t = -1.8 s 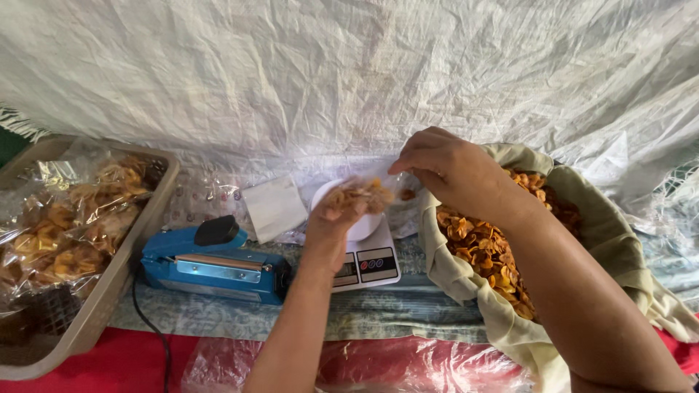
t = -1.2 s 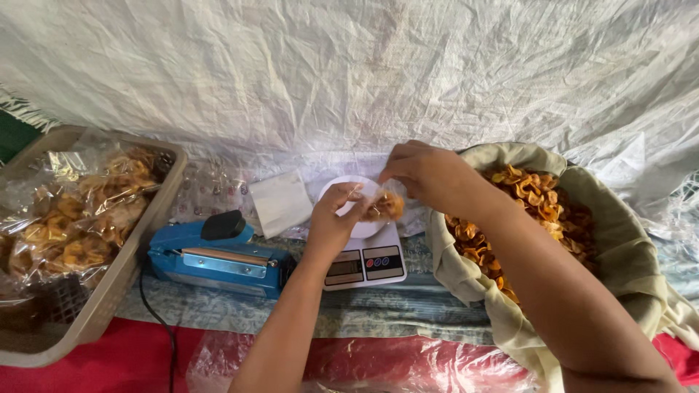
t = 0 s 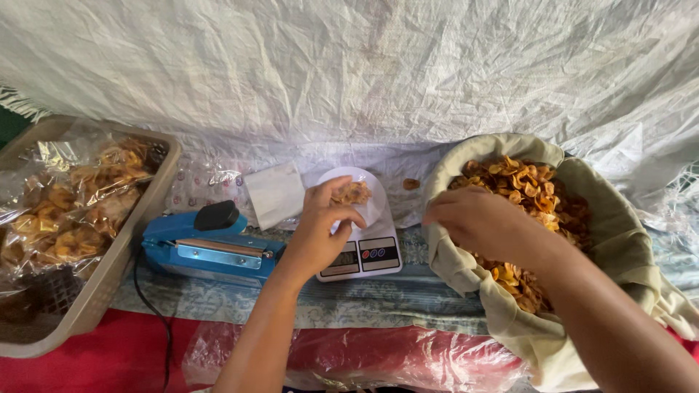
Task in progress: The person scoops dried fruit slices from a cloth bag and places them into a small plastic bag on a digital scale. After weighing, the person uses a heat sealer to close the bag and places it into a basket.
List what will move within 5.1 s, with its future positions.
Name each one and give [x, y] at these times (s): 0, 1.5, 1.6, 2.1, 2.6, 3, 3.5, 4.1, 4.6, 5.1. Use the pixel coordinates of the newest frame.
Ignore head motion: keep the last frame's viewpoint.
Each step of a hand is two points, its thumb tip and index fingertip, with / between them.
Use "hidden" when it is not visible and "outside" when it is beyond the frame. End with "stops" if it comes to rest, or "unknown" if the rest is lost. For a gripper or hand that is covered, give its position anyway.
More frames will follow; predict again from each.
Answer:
small clear plastic bag of dried fruit slices: [351, 194] [382, 173] [382, 174] [384, 175] [382, 176] [383, 175] [383, 176] [386, 190] stops
orange dried fruit slice: hidden hidden hidden hidden hidden hidden hidden [481, 167] [383, 180] [386, 182]
left hand: [347, 226]/[360, 227] [369, 159]/[376, 147] [369, 161]/[376, 151] [369, 161]/[377, 149] [369, 163]/[377, 152] [369, 162]/[376, 152] [369, 161]/[376, 151] [375, 173]/[384, 164] [367, 172]/[373, 160] [369, 171]/[377, 160]
right hand: [447, 228]/[425, 220] [516, 202]/[504, 191] [523, 196]/[511, 188] [541, 189]/[526, 183] [528, 197]/[518, 184] [533, 192]/[525, 180] [534, 199]/[534, 181] [501, 177]/[493, 162] [473, 160]/[456, 147] [518, 182]/[525, 180]

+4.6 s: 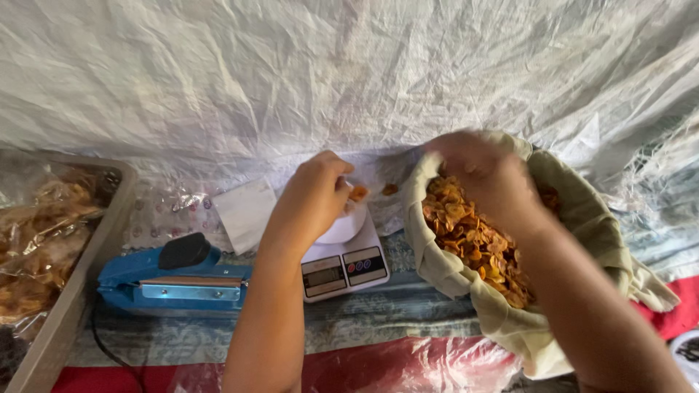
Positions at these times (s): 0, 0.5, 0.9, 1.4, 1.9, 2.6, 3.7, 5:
small clear plastic bag of dried fruit slices: [354, 198] [358, 200] [362, 200] [348, 192] [338, 210] [343, 215] [347, 213] [347, 208]
left hand: [342, 185]/[347, 172] [344, 183]/[351, 171] [348, 185]/[355, 177] [332, 178]/[341, 167] [334, 192]/[336, 188] stops
right hand: [447, 163]/[430, 151] [488, 178]/[494, 175] [476, 156]/[474, 151] [371, 180]/[362, 168] [426, 184]/[423, 174] [495, 178]/[488, 169] [511, 177]/[508, 168] [347, 246]/[339, 232]

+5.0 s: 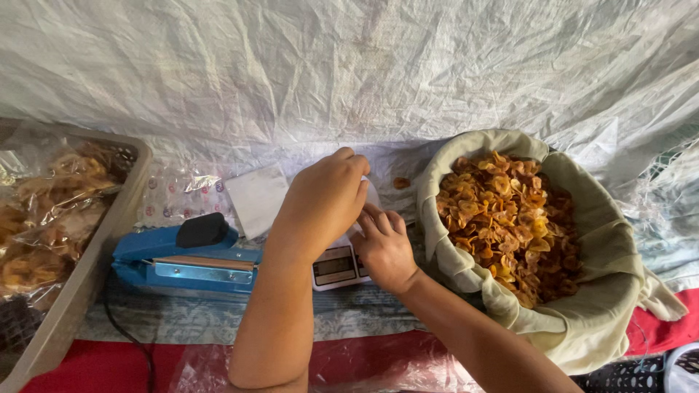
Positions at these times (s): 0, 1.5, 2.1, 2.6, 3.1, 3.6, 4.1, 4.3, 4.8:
small clear plastic bag of dried fruit slices: [367, 202] [366, 214] [370, 216] [371, 216] [369, 216] [368, 213] [368, 213] [371, 212] [369, 204]
right hand: [360, 241]/[352, 226] [500, 189]/[515, 169] [532, 203]/[528, 192] [519, 203]/[518, 194] [523, 198]/[521, 191] [512, 185]/[509, 172] [521, 176]/[519, 170] [460, 242]/[448, 230] [365, 235]/[355, 216]

